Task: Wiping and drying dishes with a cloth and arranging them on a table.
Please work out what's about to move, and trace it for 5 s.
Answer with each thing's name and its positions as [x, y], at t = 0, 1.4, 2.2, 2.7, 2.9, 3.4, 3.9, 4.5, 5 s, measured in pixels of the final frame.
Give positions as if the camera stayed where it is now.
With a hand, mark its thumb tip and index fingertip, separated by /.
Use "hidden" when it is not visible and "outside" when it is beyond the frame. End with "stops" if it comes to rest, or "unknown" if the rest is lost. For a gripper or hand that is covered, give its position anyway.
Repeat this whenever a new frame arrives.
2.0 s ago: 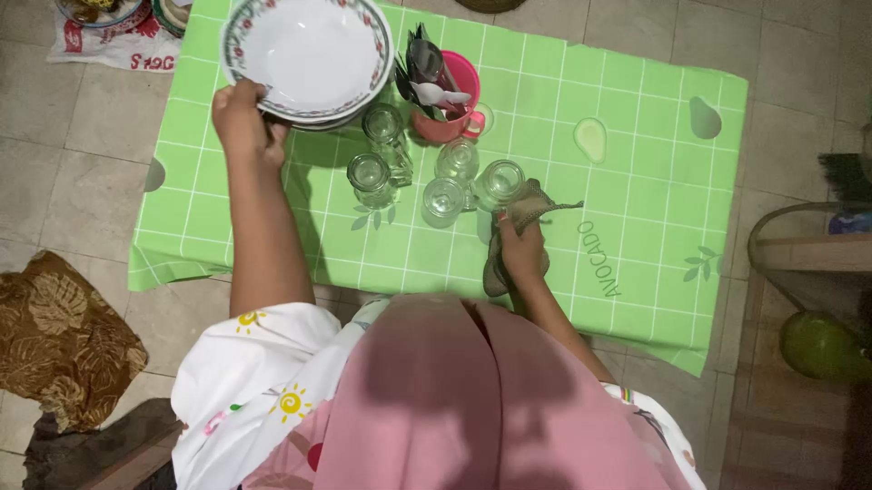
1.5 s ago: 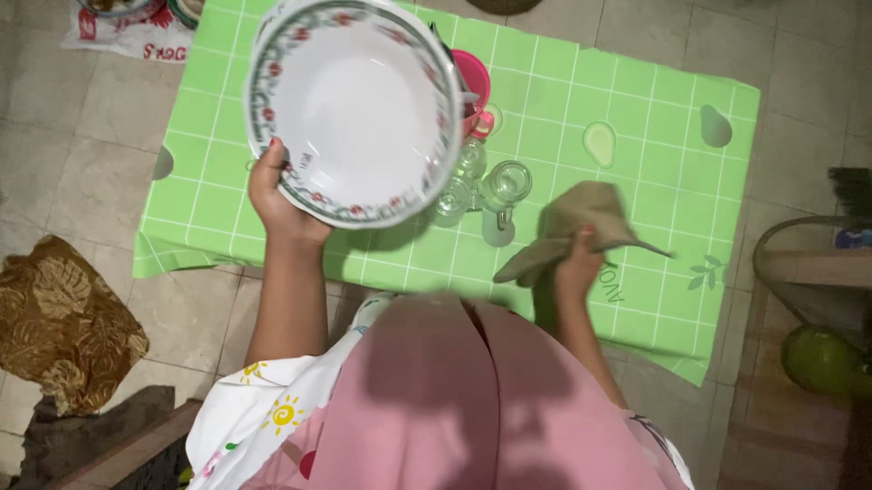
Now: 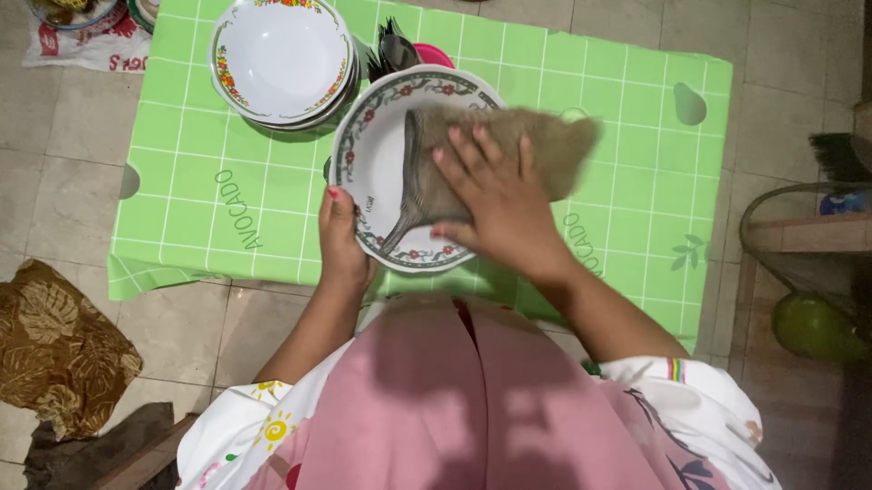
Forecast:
white bowl with green floral rim: [420, 169] [434, 160] [450, 125] [445, 122] [438, 134] [431, 148] [411, 126] [422, 130] [429, 164]
brown dish cloth: [484, 166] [500, 149] [464, 167] [454, 165] [467, 127] [469, 120] [446, 185] [438, 209] [489, 130]
left hand: [330, 187]/[363, 163] [353, 190]/[372, 162] [393, 147]/[402, 144] [387, 128]/[396, 134] [377, 135]/[390, 127] [361, 150]/[379, 134] [321, 149]/[346, 118] [331, 154]/[362, 129] [355, 174]/[382, 146]
right hand: [434, 236]/[438, 151] [428, 237]/[452, 128] [415, 267]/[413, 157] [409, 254]/[408, 156] [410, 200]/[430, 97] [394, 204]/[422, 88] [429, 293]/[423, 191] [411, 300]/[413, 213] [417, 236]/[430, 120]

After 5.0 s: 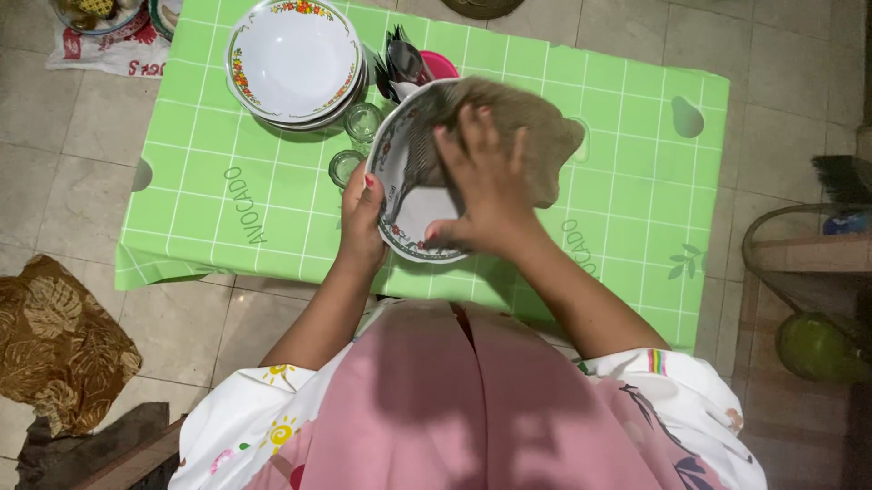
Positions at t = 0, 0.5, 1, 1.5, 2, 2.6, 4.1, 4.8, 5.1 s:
white bowl with green floral rim: [439, 170] [441, 163] [466, 180] [439, 176] [429, 146] [431, 204] [776, 398] [729, 454] [793, 464]
brown dish cloth: [497, 140] [495, 181] [513, 153] [491, 144] [487, 152] [470, 158] [790, 445] [781, 482] outside
left hand: [368, 176]/[395, 152] [354, 169]/[382, 146] [398, 182]/[418, 161] [358, 190]/[384, 161] [354, 204]/[358, 153] [368, 203]/[390, 190] [750, 359]/[746, 350] [766, 421]/[745, 426] [790, 419]/[783, 418]
right hand: [424, 239]/[441, 129] [446, 236]/[444, 191] [524, 144]/[590, 97] [507, 120]/[507, 114] [498, 149]/[499, 137] [476, 156]/[475, 141] [802, 468]/[790, 448] outside outside

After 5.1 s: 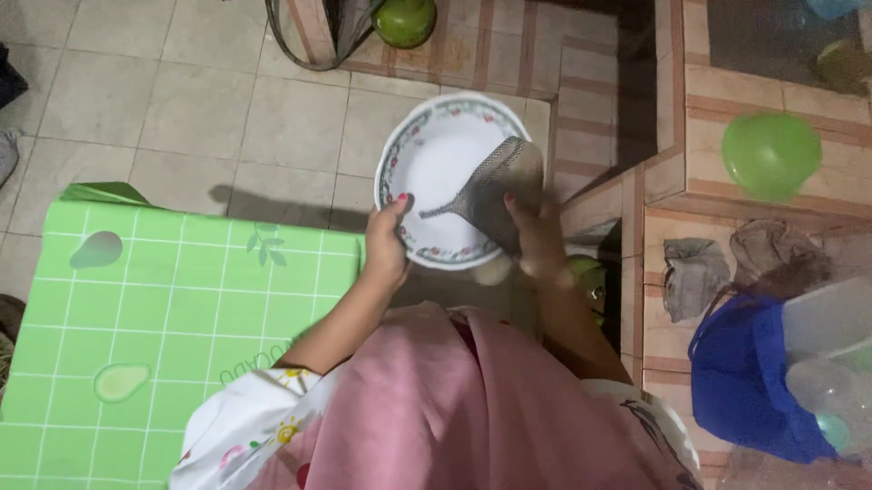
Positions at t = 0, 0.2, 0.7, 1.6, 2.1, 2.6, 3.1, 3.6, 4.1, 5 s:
white bowl with green floral rim: [452, 181] [475, 184] [455, 188] [447, 192] [410, 200] [424, 192] [406, 187] [372, 137] [363, 142] [418, 165]
brown dish cloth: [501, 195] [521, 189] [509, 174] [494, 174] [592, 163] [386, 240] [447, 191] [442, 259] [420, 274] [426, 218]
left hand: [401, 201]/[411, 187] [418, 210]/[428, 183] [396, 206]/[410, 195] [428, 260]/[437, 246] [380, 216]/[382, 214] [369, 222]/[393, 201] [365, 215]/[383, 226] [274, 176]/[310, 142] [269, 179]/[309, 144] [362, 200]/[390, 206]
right hand: [515, 196]/[522, 191] [530, 188]/[532, 186] [515, 178]/[525, 170] [509, 180]/[500, 170] [544, 215]/[607, 210] [392, 282]/[383, 195] [454, 139]/[456, 88] [403, 228]/[458, 177] [408, 250]/[401, 225] [389, 230]/[390, 174]

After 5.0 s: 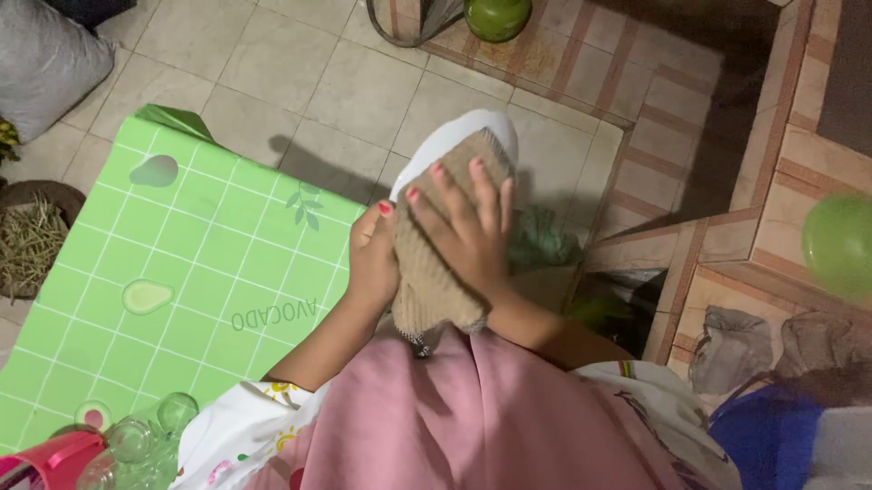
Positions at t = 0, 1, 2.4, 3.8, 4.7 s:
white bowl with green floral rim: [450, 184] [434, 179] [440, 226] [443, 204] [444, 231]
brown dish cloth: [443, 238] [450, 231] [539, 175] [554, 173] [538, 195]
left hand: [387, 206]/[414, 217] [369, 199]/[402, 203] [399, 216]/[414, 219] [370, 210]/[392, 198] [384, 208]/[396, 213]
right hand: [405, 241]/[417, 189] [416, 216]/[419, 170] [548, 176]/[532, 167] [530, 249]/[530, 232] [513, 265]/[519, 253]

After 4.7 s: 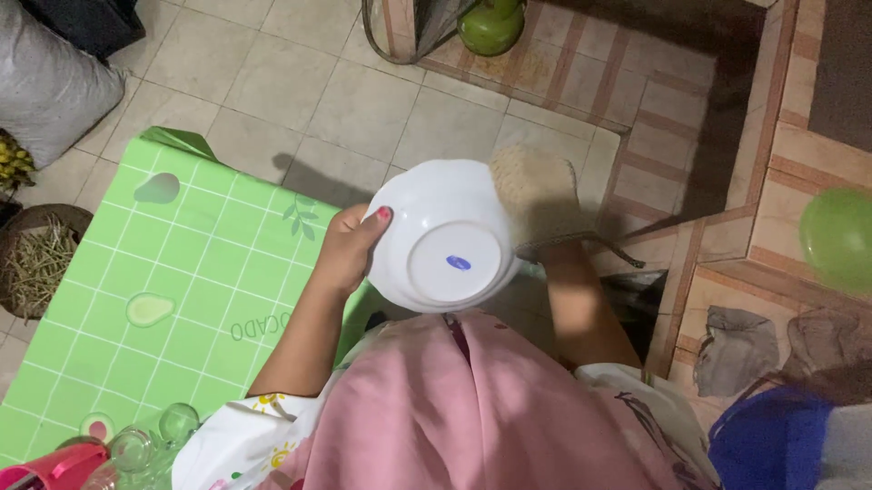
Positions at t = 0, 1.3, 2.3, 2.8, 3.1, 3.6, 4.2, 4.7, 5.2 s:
white bowl with green floral rim: [443, 235] [441, 192] [441, 204] [406, 215] [411, 212] [398, 197] [430, 228] [413, 215] [407, 221]
brown dish cloth: [538, 197] [458, 279] [437, 181] [437, 251] [395, 248] [416, 245] [427, 211] [390, 248] [460, 190]
left hand: [382, 213]/[394, 218] [375, 206]/[412, 184] [376, 231]/[416, 206] [341, 245]/[379, 211] [350, 246]/[380, 204] [328, 242]/[357, 202] [360, 256]/[394, 212] [332, 248]/[365, 218] [341, 255]/[374, 217]
right hand: [513, 268]/[519, 256] [457, 261]/[458, 242] [388, 248]/[392, 182] [419, 245]/[427, 202] [367, 339]/[366, 226] [400, 319]/[395, 224] [384, 284]/[402, 180] [369, 360]/[353, 246] [417, 275]/[443, 184]

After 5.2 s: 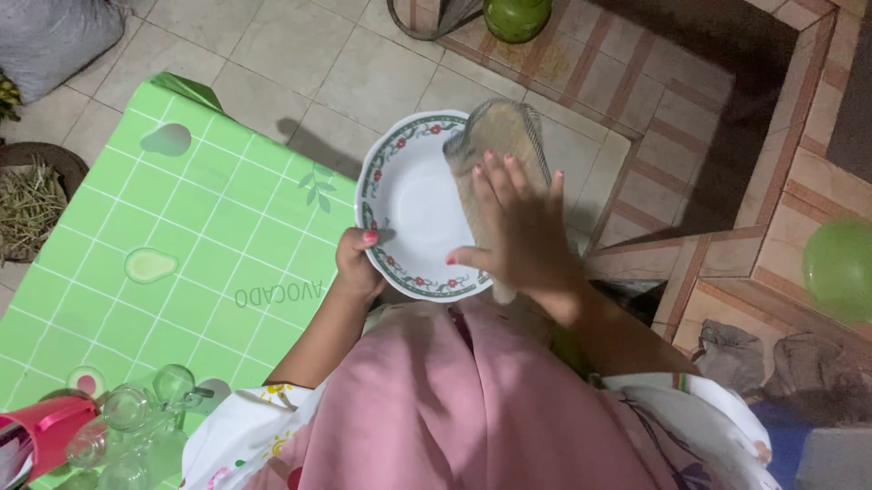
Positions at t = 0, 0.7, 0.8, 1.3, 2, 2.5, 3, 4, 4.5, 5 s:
white bowl with green floral rim: [436, 206] [393, 193] [395, 192] [399, 193] [428, 223] [454, 248] [406, 239] [118, 366] [149, 339] [162, 238]
brown dish cloth: [500, 177] [419, 228] [441, 214] [460, 175] [487, 195] [471, 174] [445, 175] [292, 258] [312, 348] [312, 348]
left hand: [369, 234]/[401, 199] [325, 239]/[353, 197] [325, 239]/[348, 204] [331, 232]/[361, 197] [362, 244]/[392, 213] [405, 233]/[417, 231] [349, 246]/[367, 248] [119, 437]/[121, 410] [113, 414]/[129, 385] [140, 281]/[155, 271]
right hand: [447, 259]/[482, 170] [434, 371]/[391, 271] [439, 340]/[413, 260] [451, 280]/[449, 209] [493, 208]/[493, 218] [488, 191]/[485, 182] [451, 205]/[457, 184] [278, 308]/[258, 296] [230, 298]/[223, 300] [216, 227]/[206, 223]

